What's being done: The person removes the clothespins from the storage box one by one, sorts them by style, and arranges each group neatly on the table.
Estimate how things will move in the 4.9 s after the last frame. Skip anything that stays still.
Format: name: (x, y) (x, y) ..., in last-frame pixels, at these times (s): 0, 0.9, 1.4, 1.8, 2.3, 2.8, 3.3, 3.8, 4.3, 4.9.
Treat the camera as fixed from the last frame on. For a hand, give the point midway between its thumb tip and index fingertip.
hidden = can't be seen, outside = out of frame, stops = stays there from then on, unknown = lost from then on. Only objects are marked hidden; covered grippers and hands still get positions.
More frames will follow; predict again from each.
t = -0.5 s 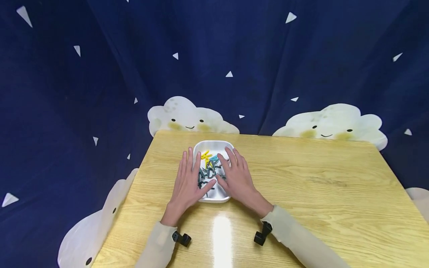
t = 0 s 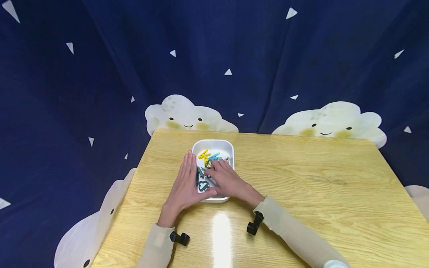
dark green cloud-shaped clothespin: (204, 185) (204, 186) (204, 186) (207, 184) (206, 183) (207, 182) (209, 178) (226, 162) (245, 154) (250, 154)
right hand: (208, 182) (206, 187) (207, 186) (210, 187) (209, 186) (208, 185) (210, 182) (229, 167) (247, 157) (252, 156)

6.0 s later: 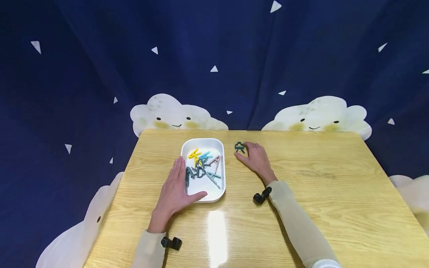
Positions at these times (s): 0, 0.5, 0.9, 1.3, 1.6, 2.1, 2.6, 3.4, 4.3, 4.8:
right hand: (242, 149) (241, 149) (241, 148) (230, 156) (215, 163) (202, 173) (203, 178) stops

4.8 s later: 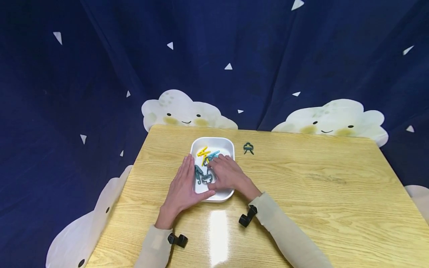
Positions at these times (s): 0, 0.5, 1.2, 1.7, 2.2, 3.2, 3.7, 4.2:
dark green cloud-shaped clothespin: (207, 178) (207, 176) (206, 173) (207, 169) (214, 164) (244, 154) (254, 152) (261, 151)
right hand: (210, 176) (209, 175) (208, 172) (210, 169) (218, 165) (247, 153) (258, 151) (265, 151)

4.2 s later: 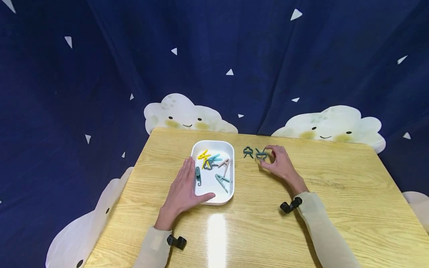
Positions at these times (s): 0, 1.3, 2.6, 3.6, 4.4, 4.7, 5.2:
right hand: (264, 155) (264, 154) (258, 153) (226, 154) (213, 165) (217, 171) (210, 175)

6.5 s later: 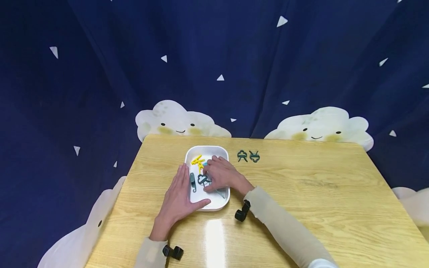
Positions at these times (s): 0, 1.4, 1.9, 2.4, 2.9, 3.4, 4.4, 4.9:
dark green cloud-shaped clothespin: (204, 179) (203, 170) (203, 167) (217, 161) (230, 158) (242, 157) (262, 155) (265, 156)
right hand: (206, 183) (205, 173) (206, 170) (218, 164) (232, 161) (243, 159) (264, 157) (266, 158)

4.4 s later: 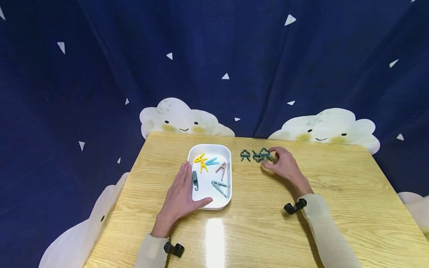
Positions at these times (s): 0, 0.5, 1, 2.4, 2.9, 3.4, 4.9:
right hand: (267, 157) (269, 158) (271, 158) (271, 159) (270, 156) (256, 157) (224, 179)

